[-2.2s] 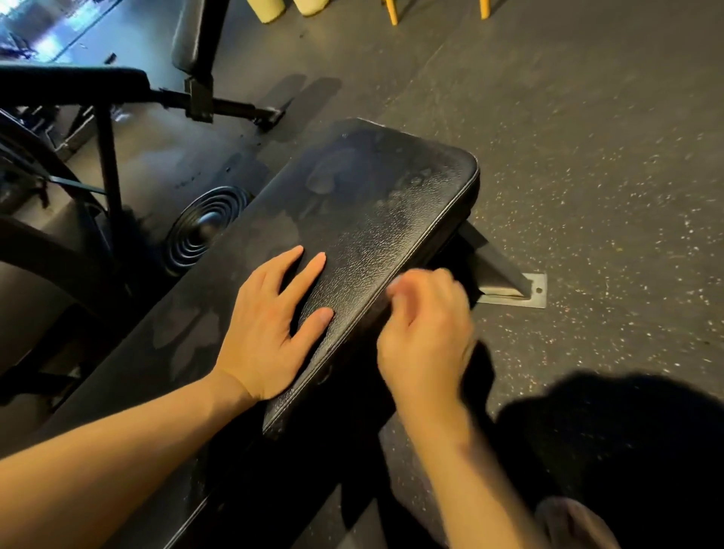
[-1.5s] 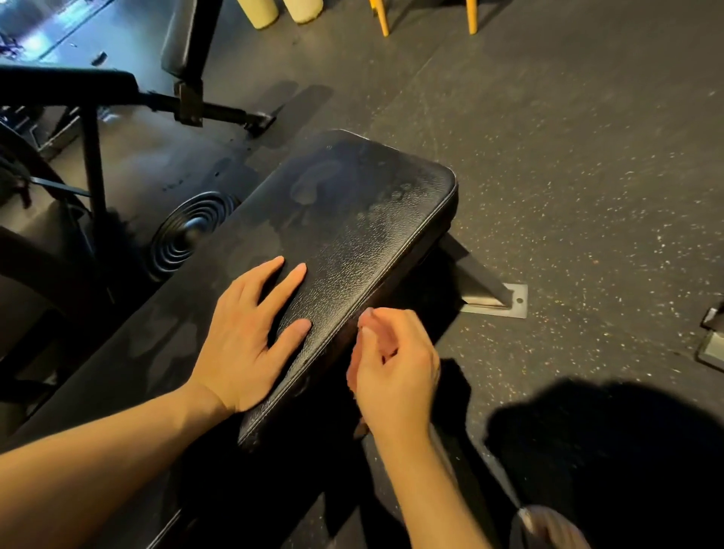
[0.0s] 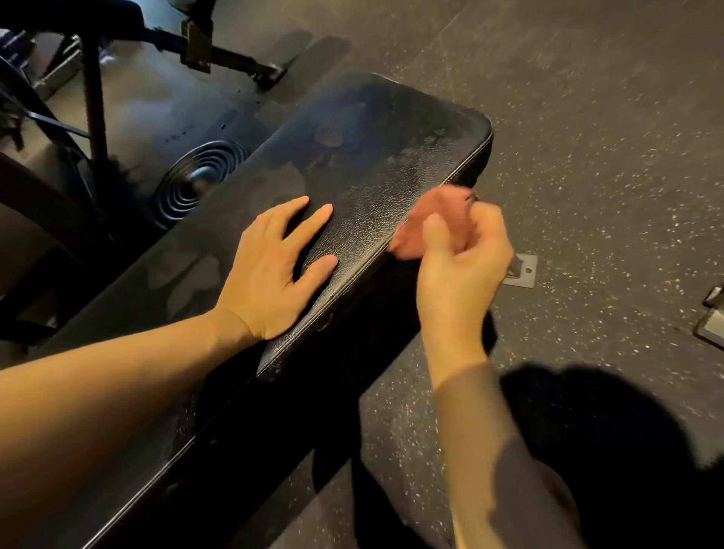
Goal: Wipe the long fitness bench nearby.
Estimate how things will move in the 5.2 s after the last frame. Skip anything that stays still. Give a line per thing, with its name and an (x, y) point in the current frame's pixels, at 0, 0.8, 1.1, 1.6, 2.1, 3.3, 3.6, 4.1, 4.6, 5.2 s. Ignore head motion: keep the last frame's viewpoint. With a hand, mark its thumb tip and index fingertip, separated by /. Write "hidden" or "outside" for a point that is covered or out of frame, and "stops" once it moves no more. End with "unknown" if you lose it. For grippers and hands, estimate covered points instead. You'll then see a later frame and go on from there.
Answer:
small reddish-pink cloth: (437, 218) (324, 346) (235, 445) (313, 359) (311, 356) (257, 403) (277, 384) (286, 375) (355, 328) (267, 405)
left hand: (330, 256)/(324, 207) (240, 352)/(238, 298) (237, 346)/(239, 293) stops
right hand: (436, 229)/(445, 228) (340, 320)/(333, 334) (240, 416)/(237, 434) (331, 328)/(325, 349) (329, 335)/(325, 354) (262, 381)/(262, 387) (290, 362)/(286, 383) (289, 367)/(286, 365) (348, 332)/(362, 326) (272, 401)/(286, 400)

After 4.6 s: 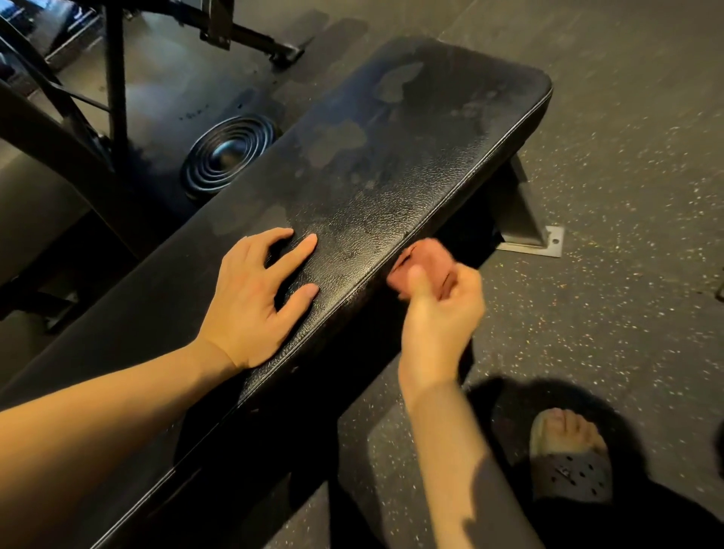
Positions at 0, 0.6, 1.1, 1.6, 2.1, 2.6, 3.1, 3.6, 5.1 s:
small reddish-pink cloth: (423, 268) (348, 333) (428, 256) (385, 304) (306, 385) (292, 398) (326, 365) (316, 379) (387, 307)
left hand: (311, 282)/(309, 236) (311, 283)/(309, 235) (311, 282)/(309, 236) (311, 282)/(308, 239) (194, 411)/(186, 359) stops
right hand: (417, 271)/(429, 268) (353, 330)/(365, 330) (425, 264)/(442, 263) (391, 297)/(387, 306) (314, 360)/(305, 376) (301, 367)/(297, 385) (337, 345)/(328, 362) (325, 357)/(316, 376) (387, 307)/(391, 305)

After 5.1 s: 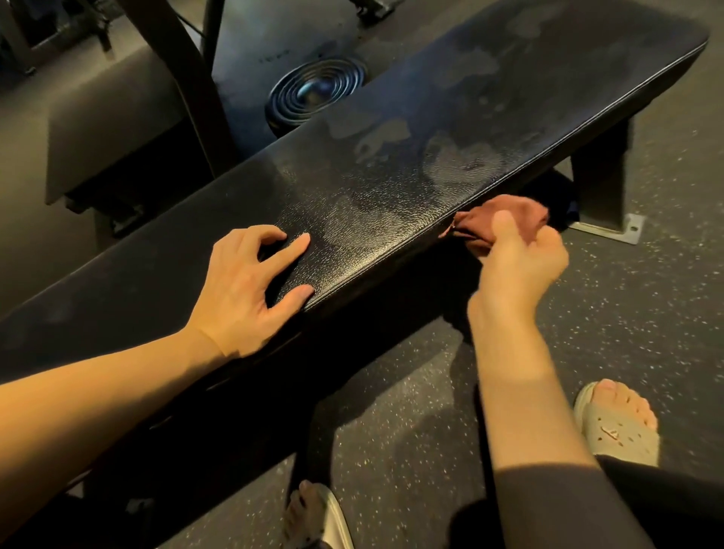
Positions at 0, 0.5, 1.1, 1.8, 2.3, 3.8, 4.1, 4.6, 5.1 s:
small reddish-pink cloth: (498, 223) (428, 256) (466, 230) (355, 321) (193, 430) (261, 369) (193, 406) (231, 395) (289, 353)
left hand: (306, 281)/(302, 235) (304, 282)/(301, 234) (305, 281)/(302, 236) (292, 268)/(300, 237) (187, 390)/(187, 328) (182, 384)/(185, 326) stops
right hand: (499, 222)/(502, 222) (434, 258)/(425, 254) (469, 236)/(471, 239) (359, 315)/(356, 322) (195, 409)/(191, 422) (271, 354)/(272, 352) (197, 382)/(210, 384) (240, 368)/(242, 379) (305, 336)/(305, 342)

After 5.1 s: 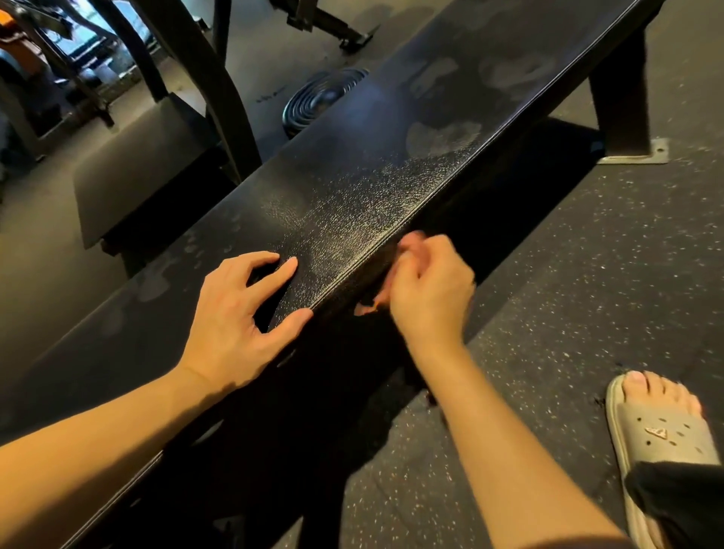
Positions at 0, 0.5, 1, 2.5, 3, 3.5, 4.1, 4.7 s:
small reddish-pink cloth: (399, 267) (388, 269) (331, 324) (476, 182) (461, 207) (437, 219) (387, 268) (301, 378)
right hand: (415, 242)/(413, 254) (395, 249)/(399, 268) (335, 295)/(343, 308) (473, 192)/(485, 182) (461, 217)/(465, 201) (448, 225)/(445, 209) (393, 264)/(389, 255) (306, 374)/(313, 356)

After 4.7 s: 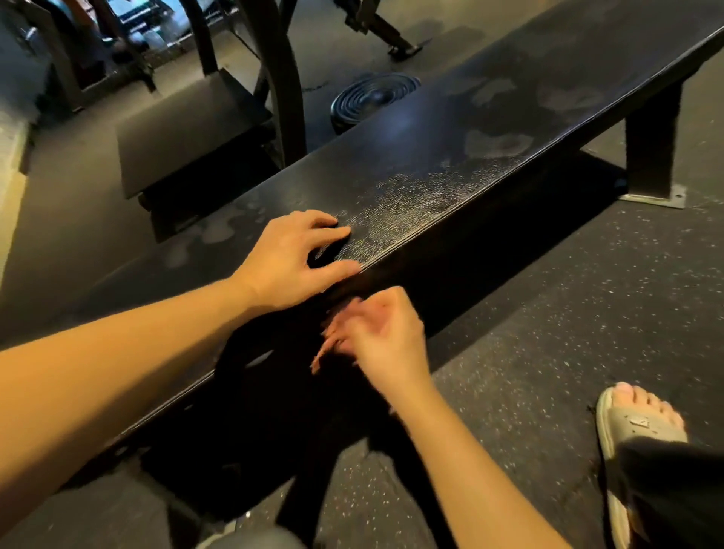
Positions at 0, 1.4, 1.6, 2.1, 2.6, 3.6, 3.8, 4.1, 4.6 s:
small reddish-pink cloth: (348, 325) (361, 316) (282, 365) (313, 352) (341, 328) (334, 327) (334, 320) (386, 293) (375, 292)
left hand: (357, 262)/(348, 228) (250, 333)/(241, 289) stops
right hand: (352, 323)/(362, 308) (370, 302)/(355, 309) (299, 338)/(290, 344) (327, 328)/(323, 330) (353, 307)/(348, 307) (348, 309)/(342, 314) (349, 306)/(339, 311) (402, 281)/(404, 284) (376, 294)/(373, 288)

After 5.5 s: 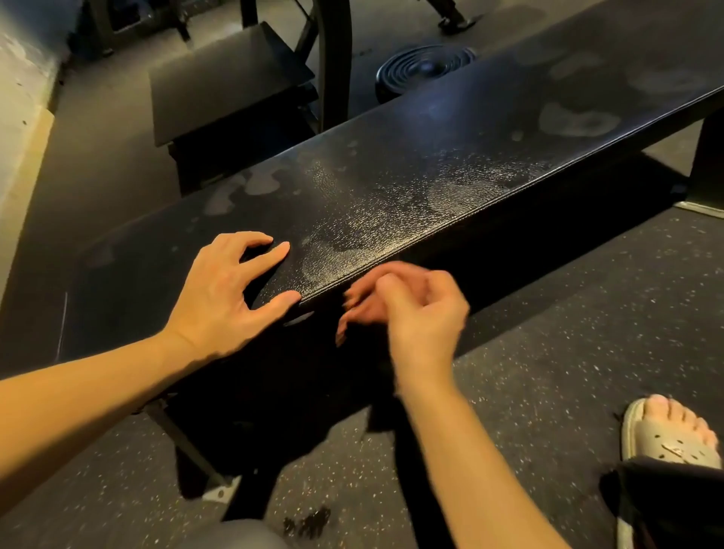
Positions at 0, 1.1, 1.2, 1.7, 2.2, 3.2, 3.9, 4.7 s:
small reddish-pink cloth: (380, 293) (268, 352) (226, 385) (216, 393) (281, 353) (290, 349) (315, 324) (278, 352)
left hand: (292, 290)/(285, 244) (219, 326)/(209, 272) (219, 327)/(210, 273) (218, 324)/(210, 272) (217, 324)/(209, 271) stops
right hand: (388, 291)/(379, 292) (285, 338)/(269, 343) (239, 361)/(229, 369) (239, 361)/(218, 383) (293, 330)/(286, 335) (303, 327)/(302, 319) (337, 305)/(336, 305) (303, 329)/(298, 329)

